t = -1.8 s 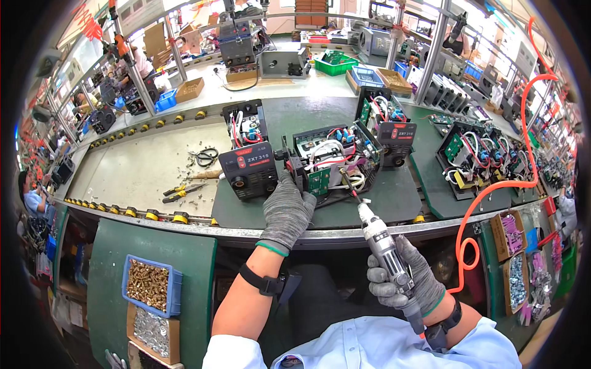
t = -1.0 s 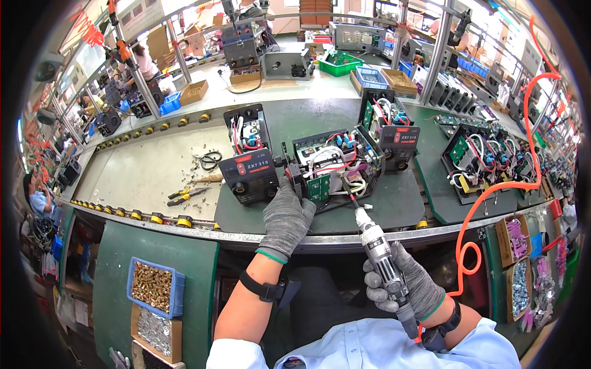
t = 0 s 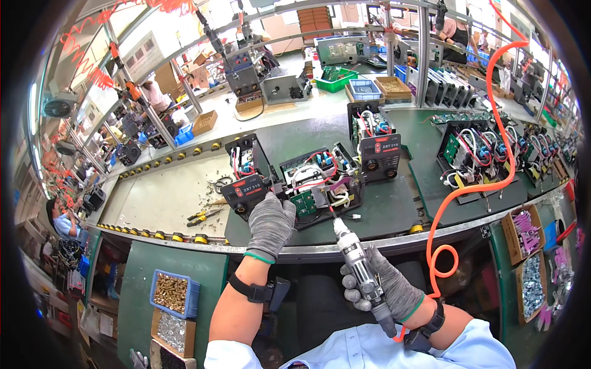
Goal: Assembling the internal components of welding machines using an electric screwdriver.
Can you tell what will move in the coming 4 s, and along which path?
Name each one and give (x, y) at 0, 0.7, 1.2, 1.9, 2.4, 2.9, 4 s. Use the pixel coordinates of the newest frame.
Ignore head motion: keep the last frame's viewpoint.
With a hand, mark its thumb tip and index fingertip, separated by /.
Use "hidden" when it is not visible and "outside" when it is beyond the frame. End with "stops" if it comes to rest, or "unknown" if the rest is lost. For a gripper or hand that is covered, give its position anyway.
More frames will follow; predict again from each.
silver pneumatic screwdriver: (358, 266) (376, 266) (357, 226) (307, 200) (331, 250) (333, 295) (351, 282)
open black welding machine: (318, 183) (306, 147) stops
open black welding machine: (247, 173) (249, 176) (259, 180) (268, 188) (258, 191) stops
left hand: (289, 201)/(276, 205) (239, 215)/(232, 211) (268, 229)/(259, 225) (244, 205)/(240, 205) (256, 263)/(260, 252) (171, 329)/(174, 334) (233, 245)/(239, 244)
right hand: (377, 246)/(347, 271) (388, 257)/(368, 275) (364, 207)/(351, 223) (303, 220)/(303, 208) (337, 272)/(330, 264) (338, 310)/(334, 298) (357, 294)/(348, 292)

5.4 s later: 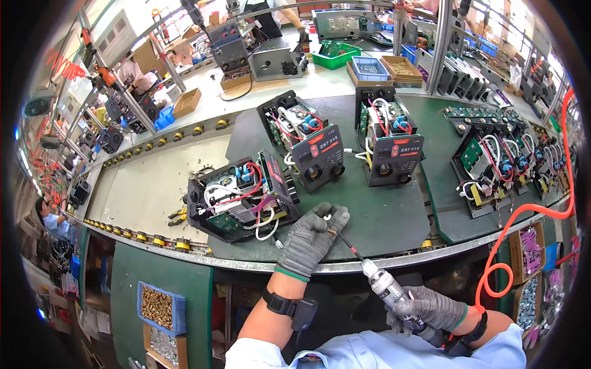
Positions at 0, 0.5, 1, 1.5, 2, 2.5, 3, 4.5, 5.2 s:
silver pneumatic screwdriver: (393, 295) (383, 295) (395, 295) (381, 305) (356, 314) (320, 316) (305, 301) (285, 296) (274, 300)
open black welding machine: (242, 196) (242, 196) (242, 196) (242, 196) (242, 196) (242, 196) (241, 200) (253, 191) (253, 193)
small brass bolt: (331, 231) (329, 239) (324, 243) (318, 247) (284, 249) (250, 260) (249, 229) hidden hidden
left hand: (323, 224)/(326, 209) (315, 217)/(315, 210) (346, 251)/(336, 244) (312, 243)/(321, 250) (275, 245)/(287, 250) (248, 256)/(254, 240) (243, 249)/(236, 218) (228, 224)/(212, 207) (230, 221)/(214, 205)
right hand: (398, 306)/(390, 310) (389, 303)/(382, 308) (399, 311)/(391, 305) (384, 324)/(379, 316) (367, 323)/(356, 327) (327, 327)/(325, 330) (305, 320)/(304, 308) (284, 301)/(281, 303) (288, 284)/(264, 303)

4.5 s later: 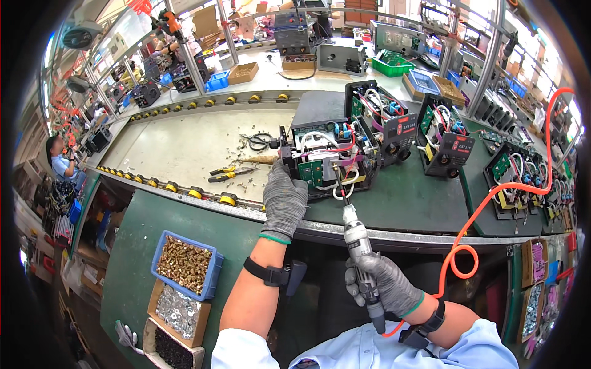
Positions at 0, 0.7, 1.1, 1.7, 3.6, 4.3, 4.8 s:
open black welding machine: (328, 157) (329, 157) (328, 155) (327, 157) (332, 127) (332, 127) (338, 135)
pneumatic socket driver with green collar: outside outside outside outside hidden outside (284, 63)
left hand: (296, 182)/(282, 163) (299, 180)/(284, 162) (296, 181)/(283, 161) (294, 180)/(282, 161) (256, 190)/(258, 192) (314, 179)/(320, 198) (353, 175)/(349, 178)
right hand: (363, 257)/(350, 264) (377, 234)/(348, 255) (373, 237)/(345, 256) (371, 228)/(343, 250) (405, 63)/(401, 64) outside (274, 75)/(280, 70)

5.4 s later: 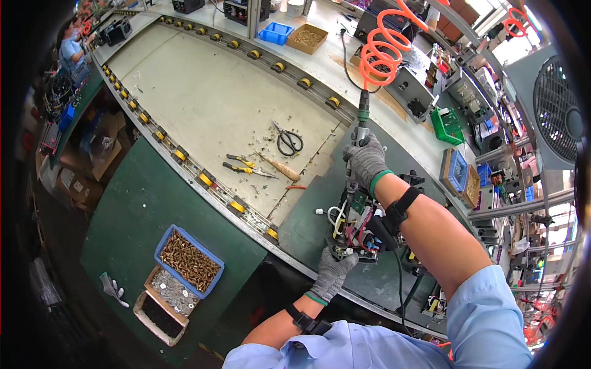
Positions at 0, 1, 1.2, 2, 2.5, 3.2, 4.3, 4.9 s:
open black welding machine: (406, 192) (406, 192) (406, 192) (400, 209) (407, 228) (409, 232) (405, 231) (406, 204)
open black welding machine: (360, 226) (359, 226) (356, 222) (363, 192) stops
pneumatic socket driver with green collar: (357, 152) (356, 149) (371, 142) (515, 196) (459, 181) (436, 176) (443, 175) (505, 213)
left hand: (355, 256)/(351, 245) (352, 256)/(348, 243) (342, 249)/(341, 243) (390, 235)/(386, 236) (387, 249)/(381, 236) (388, 256)/(381, 239) (388, 250)/(383, 239) (422, 263)/(417, 263)
right hand: (344, 149)/(354, 141) (336, 153)/(346, 141) (338, 144)/(348, 131) (486, 173)/(486, 163) (434, 159)/(440, 155) (420, 160)/(428, 156) (418, 157)/(426, 148) (485, 196)/(489, 190)

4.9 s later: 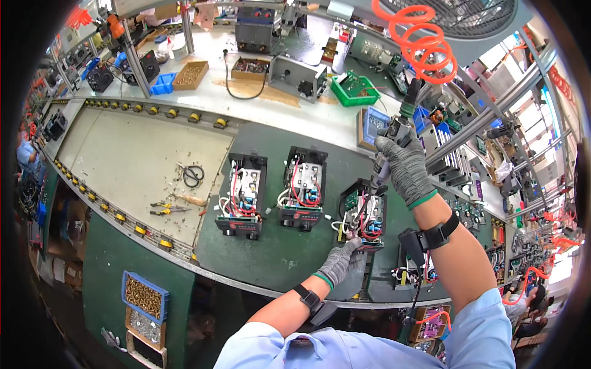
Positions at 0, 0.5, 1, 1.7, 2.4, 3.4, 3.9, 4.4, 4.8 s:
open black welding machine: (243, 196) (243, 196) (243, 196) (243, 196) (243, 196) (247, 196) (234, 206) stops
open black welding machine: (363, 216) (363, 234) (362, 237) (361, 233) (363, 214) stops
pneumatic socket driver with green collar: (390, 148) (360, 177) (363, 174) (365, 182) (267, 9) (238, 5) (228, 4) stops
left hand: (358, 241)/(359, 241) (357, 265)/(354, 260) (358, 268)/(354, 261) (355, 256)/(353, 251) (201, 266)/(204, 266) (240, 230)/(237, 238) (222, 220)/(223, 228) (221, 224)/(189, 216) (223, 233)/(204, 215)
right hand: (375, 140)/(383, 131) (347, 172)/(356, 162) (354, 174)/(361, 161) (353, 173)/(362, 162) outside (233, 5)/(243, 3) (238, 180)/(238, 152) (230, 228)/(208, 208) (235, 232)/(214, 213)

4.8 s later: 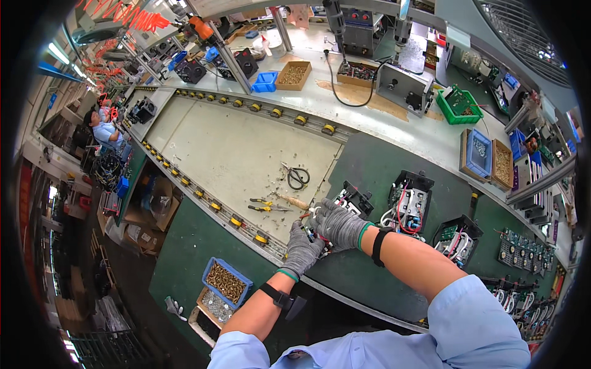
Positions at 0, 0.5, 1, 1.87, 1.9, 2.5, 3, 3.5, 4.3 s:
open black welding machine: (408, 205) (408, 205) (408, 205) (407, 223) (408, 227) (395, 234) stops
open black welding machine: (455, 242) (455, 242) (455, 242) (455, 242) (455, 242) (455, 242) (455, 242) (455, 242) (443, 269)
left hand: (321, 240)/(305, 219) (317, 239)/(297, 218) (337, 240)/(322, 221) (394, 229)/(383, 229) (391, 232)/(376, 226) (373, 239)/(356, 223) (364, 251)/(353, 225) (376, 257)/(363, 230) (422, 267)/(408, 242)
right hand: (334, 243)/(318, 221) (332, 239)/(313, 218) (408, 297)/(415, 275) (424, 294)/(430, 273) (424, 288)/(430, 266) (397, 245)/(384, 226) (390, 251)/(380, 225) (397, 258)/(391, 224) (447, 288)/(464, 266)

